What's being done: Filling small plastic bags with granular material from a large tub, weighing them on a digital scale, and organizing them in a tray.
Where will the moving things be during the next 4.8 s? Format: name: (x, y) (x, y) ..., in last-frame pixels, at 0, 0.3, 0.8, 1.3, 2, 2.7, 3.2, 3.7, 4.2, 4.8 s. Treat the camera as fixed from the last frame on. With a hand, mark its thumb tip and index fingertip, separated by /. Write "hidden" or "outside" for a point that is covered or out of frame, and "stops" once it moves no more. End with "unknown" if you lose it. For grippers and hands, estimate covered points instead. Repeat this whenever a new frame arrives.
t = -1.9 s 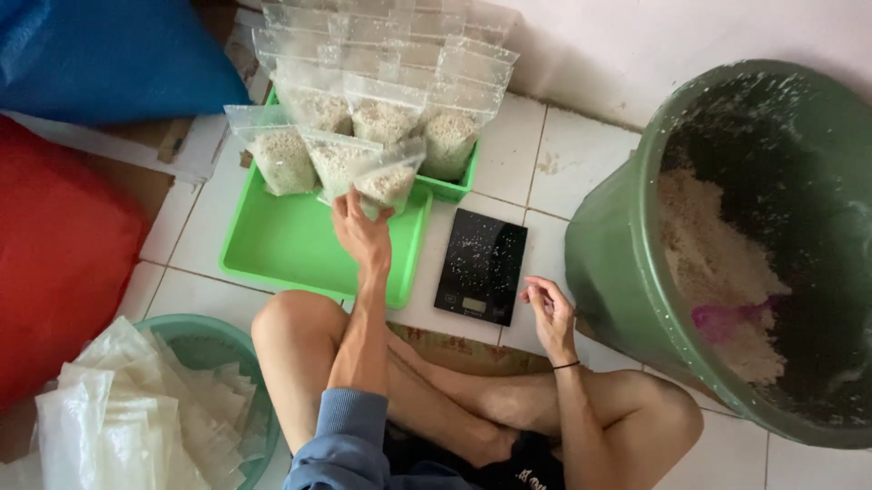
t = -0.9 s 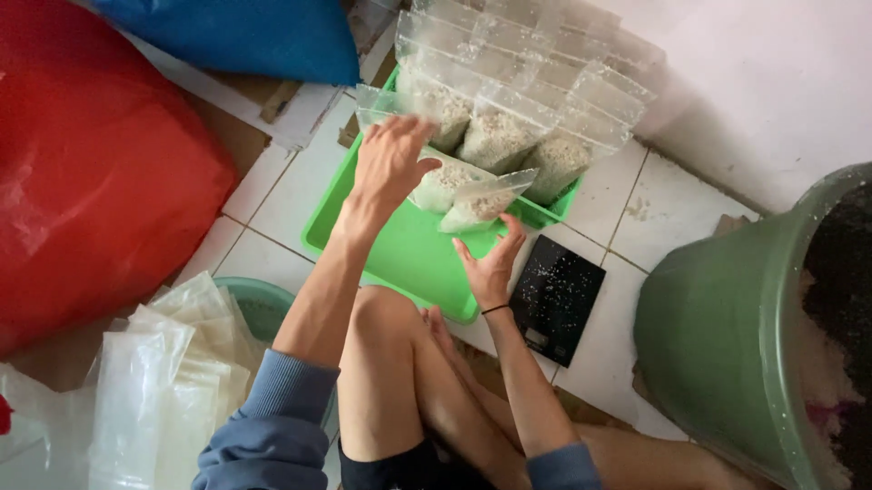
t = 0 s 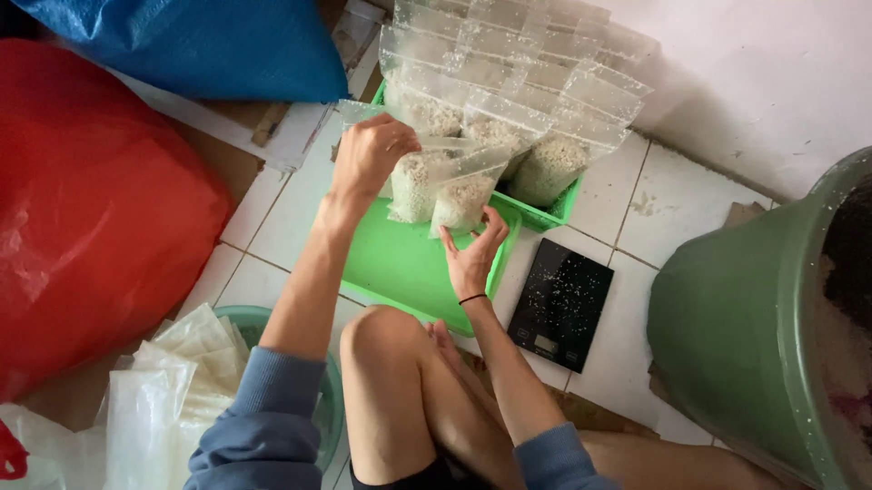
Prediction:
clear plastic zip pouch: hidden hidden hidden hidden hidden hidden outside (132, 467) (428, 322) (603, 312)
left hand: (424, 140)/(414, 140) (381, 167)/(328, 109) (383, 179)/(334, 138) (409, 223)/(344, 146) (391, 211)/(334, 148) (225, 461)/(210, 452) (178, 483)/(82, 449) outside/(71, 456) (435, 406)/(391, 286) (634, 357)/(595, 268)
right hand: (440, 230)/(485, 206) (439, 226)/(483, 203) (433, 223)/(480, 198) (433, 222)/(480, 197) (442, 249)/(462, 210) (529, 357)/(522, 350) (521, 351)/(514, 341) (521, 352)/(515, 340) (557, 365)/(557, 353) (605, 336)/(609, 335)

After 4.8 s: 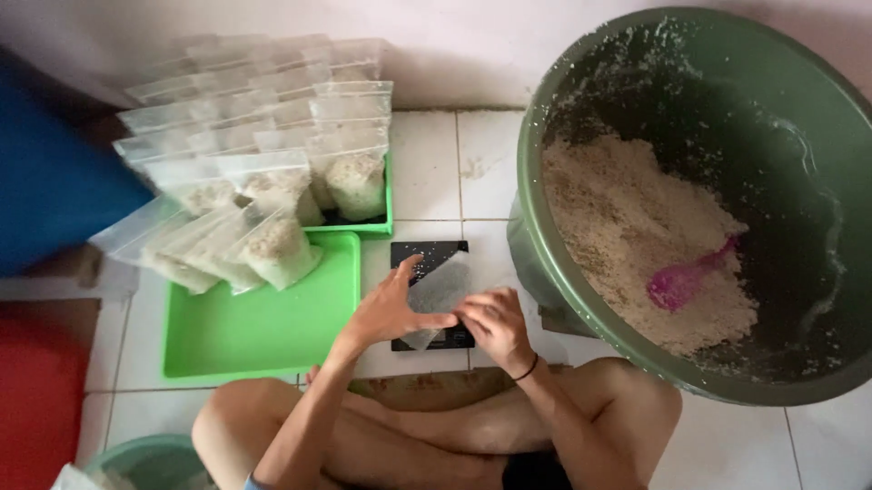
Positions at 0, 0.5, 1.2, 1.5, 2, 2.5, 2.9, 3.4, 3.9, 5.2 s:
clear plastic zip pouch: (439, 293) (453, 328) (440, 298) (440, 296) (439, 295) (429, 283) (434, 290) (443, 315) (454, 328) (478, 336)
left hand: (460, 325)/(420, 256) (429, 367)/(447, 274) (447, 345)/(441, 253) (453, 331)/(443, 265) (454, 325)/(437, 266) (444, 307)/(419, 246) (446, 331)/(425, 254) (441, 356)/(444, 277) (447, 364)/(458, 297) (441, 294)/(446, 308)
right hand: (460, 310)/(457, 310) (472, 292)/(470, 289) (455, 319)/(464, 269) (438, 336)/(472, 277) (452, 325)/(479, 282) (432, 332)/(465, 272) (433, 334)/(457, 280) (419, 355)/(454, 267) (433, 357)/(458, 275) (438, 364)/(481, 298)

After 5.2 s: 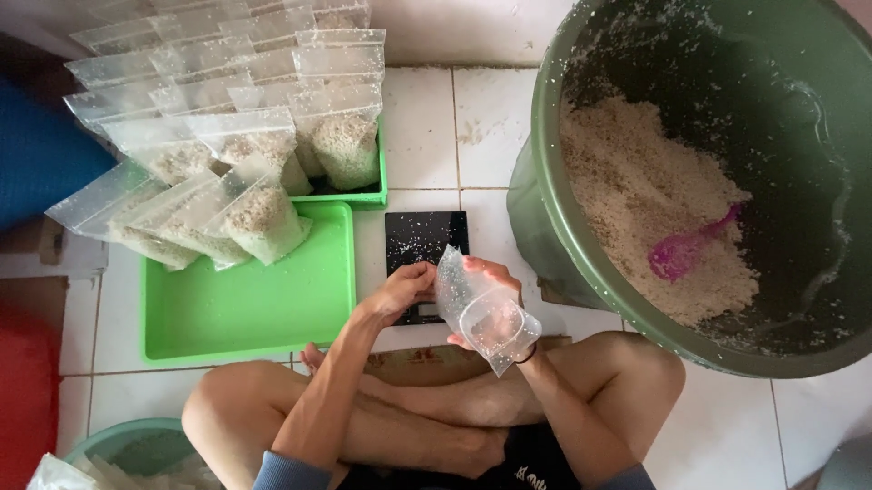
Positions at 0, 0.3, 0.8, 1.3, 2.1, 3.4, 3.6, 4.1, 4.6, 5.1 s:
clear plastic zip pouch: (484, 313) (483, 313) (483, 294) (455, 306) (783, 297) (699, 205) (708, 205) (698, 200) (694, 196) (684, 197)
pink plastic scoop: (684, 250) (684, 250) (684, 250) (684, 250) (684, 250) (648, 234) (662, 219) (651, 232) (674, 225) (773, 169)
left hand: (439, 267)/(444, 282) (441, 269)/(447, 280) (437, 271)/(441, 231) (471, 351)/(471, 267) (821, 389)/(829, 164) (724, 264)/(695, 140) (732, 271)/(703, 143) (725, 269)/(687, 139) (717, 270)/(684, 133) (695, 267)/(657, 151)
right hand: (441, 342)/(488, 274) (442, 339)/(486, 271) (445, 315)/(481, 253) (429, 344)/(445, 265) (765, 326)/(830, 234) (708, 220)/(695, 203) (727, 218)/(698, 188) (695, 234)/(698, 246) (744, 242)/(724, 260) outside/(850, 239)

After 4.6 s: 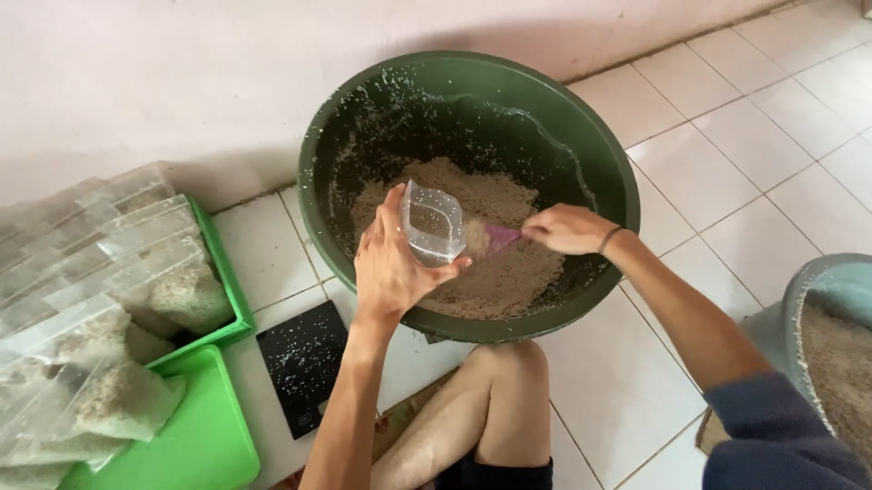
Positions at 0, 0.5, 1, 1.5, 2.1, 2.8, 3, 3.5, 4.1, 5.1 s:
pink plastic scoop: (488, 238) (484, 182) (460, 203) (455, 206) (452, 212) (502, 189) (503, 221) (477, 249) (515, 257) (473, 198)
left hand: (475, 267)/(403, 187) (472, 269)/(404, 203) (465, 260)/(398, 203) (466, 256)/(396, 201) (463, 252)/(397, 197) (461, 252)/(398, 200) (462, 251)/(396, 198) (462, 256)/(395, 198) (463, 254)/(395, 193) (469, 270)/(404, 202)
right hand: (523, 231)/(526, 249) (547, 198)/(541, 208) (521, 214)/(515, 217) (513, 221)/(509, 217) (506, 228)/(510, 223) (549, 204)/(543, 210) (529, 220)/(540, 221) (493, 245)/(484, 236) (536, 246)/(550, 254) (532, 210)/(530, 221)

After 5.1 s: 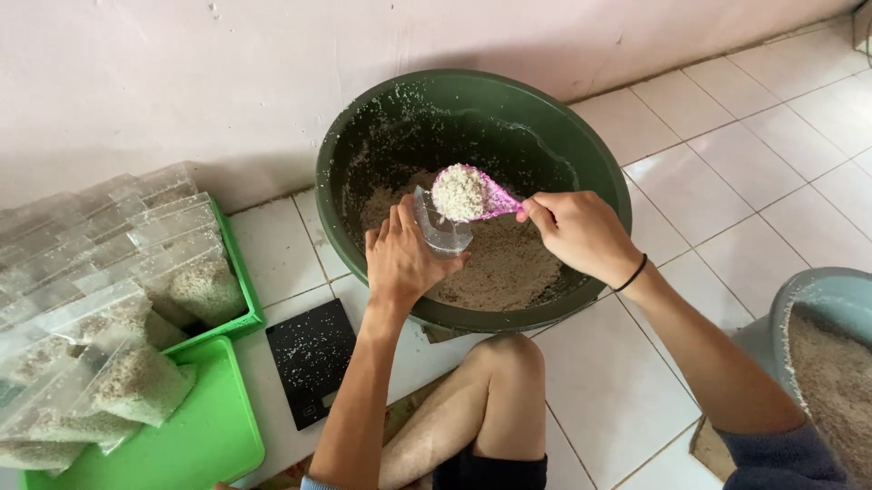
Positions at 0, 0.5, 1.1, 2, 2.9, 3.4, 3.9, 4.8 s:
pink plastic scoop: (474, 196) (466, 204) (457, 205) (503, 184) (501, 266) (495, 233) (488, 183) (462, 207)
right hand: (527, 206)/(526, 218) (514, 217)/(513, 213) (509, 223)/(511, 214) (541, 193)/(548, 203) (526, 256)/(535, 262) (530, 226)/(528, 242) (545, 191)/(541, 208) (508, 216)/(515, 221)

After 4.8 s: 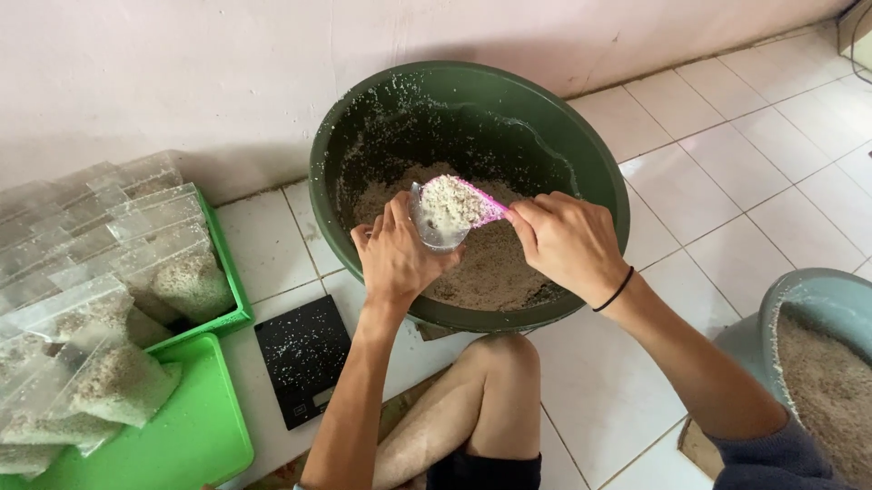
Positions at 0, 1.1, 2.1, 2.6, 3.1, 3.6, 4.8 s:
pink plastic scoop: (465, 204) (459, 208) (520, 225) (517, 237) (493, 256) (487, 260) (455, 198)
right hand: (512, 215)/(518, 220) (505, 223)/(510, 220) (551, 227)/(559, 233) (540, 229)/(548, 236) (502, 245)/(529, 249) (506, 246)/(524, 262) (507, 210)/(501, 210)

